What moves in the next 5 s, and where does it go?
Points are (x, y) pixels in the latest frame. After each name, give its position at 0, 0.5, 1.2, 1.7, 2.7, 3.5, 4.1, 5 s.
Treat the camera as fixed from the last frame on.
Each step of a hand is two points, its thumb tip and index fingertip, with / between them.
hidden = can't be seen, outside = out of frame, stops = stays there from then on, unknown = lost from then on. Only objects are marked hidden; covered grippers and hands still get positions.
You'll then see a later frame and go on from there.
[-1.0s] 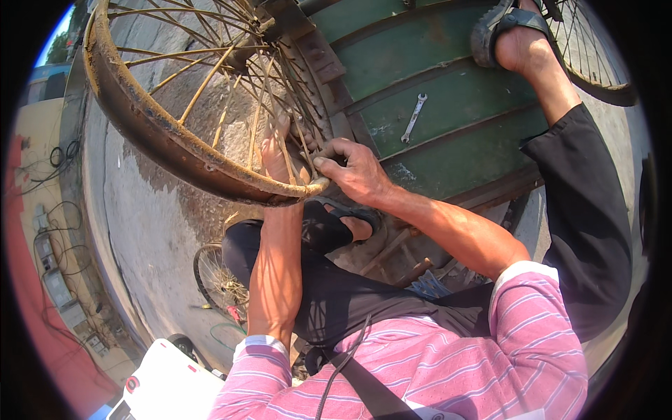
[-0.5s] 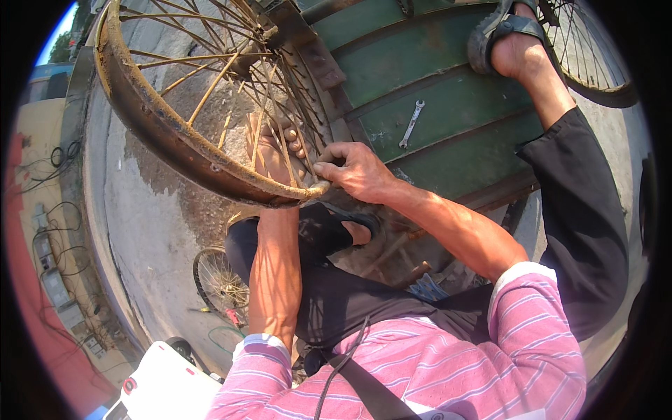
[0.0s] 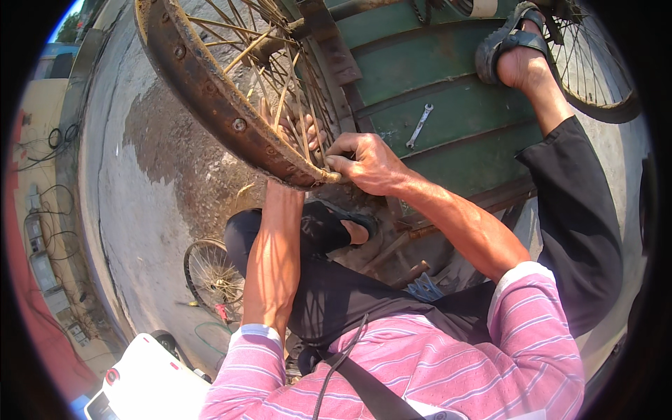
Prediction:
rusty spoked wheel rim: (247, 73) (252, 67) (245, 86) (249, 64) (236, 79) (229, 84) (236, 77) (237, 75)
left hand: (260, 106)/(289, 119) (268, 106)/(298, 112) (254, 107)/(293, 118) (252, 116)/(280, 105) (274, 131)/(307, 127) (316, 155)/(307, 172) (313, 153)/(317, 171) (336, 155)/(323, 150)
right hand: (330, 161)/(331, 158) (328, 160)/(331, 160) (326, 167)/(326, 161) (320, 160)/(318, 149) (320, 168)/(310, 161) (326, 171)/(308, 162) (326, 176)/(311, 155) (346, 160)/(324, 137)

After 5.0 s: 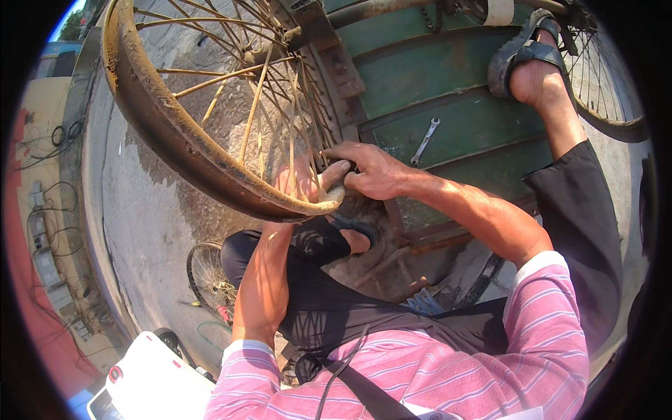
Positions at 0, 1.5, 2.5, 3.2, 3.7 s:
rusty spoked wheel rim: (231, 89) (234, 96) (289, 59) stops
small silver wrench: (425, 142) (425, 142) (408, 166) (302, 216) (287, 178)
thin rusty spoke: (313, 168) (370, 183) hidden (373, 190) hidden
left hand: (337, 171)/(324, 164) (316, 175)/(306, 166) (289, 159)/(289, 155) (320, 211)/(324, 212) (295, 178)/(300, 167)
right hand: (348, 176)/(325, 151) (384, 164)/(397, 159) (417, 166)/(420, 164) (366, 211)/(373, 199) (354, 193)/(351, 179)

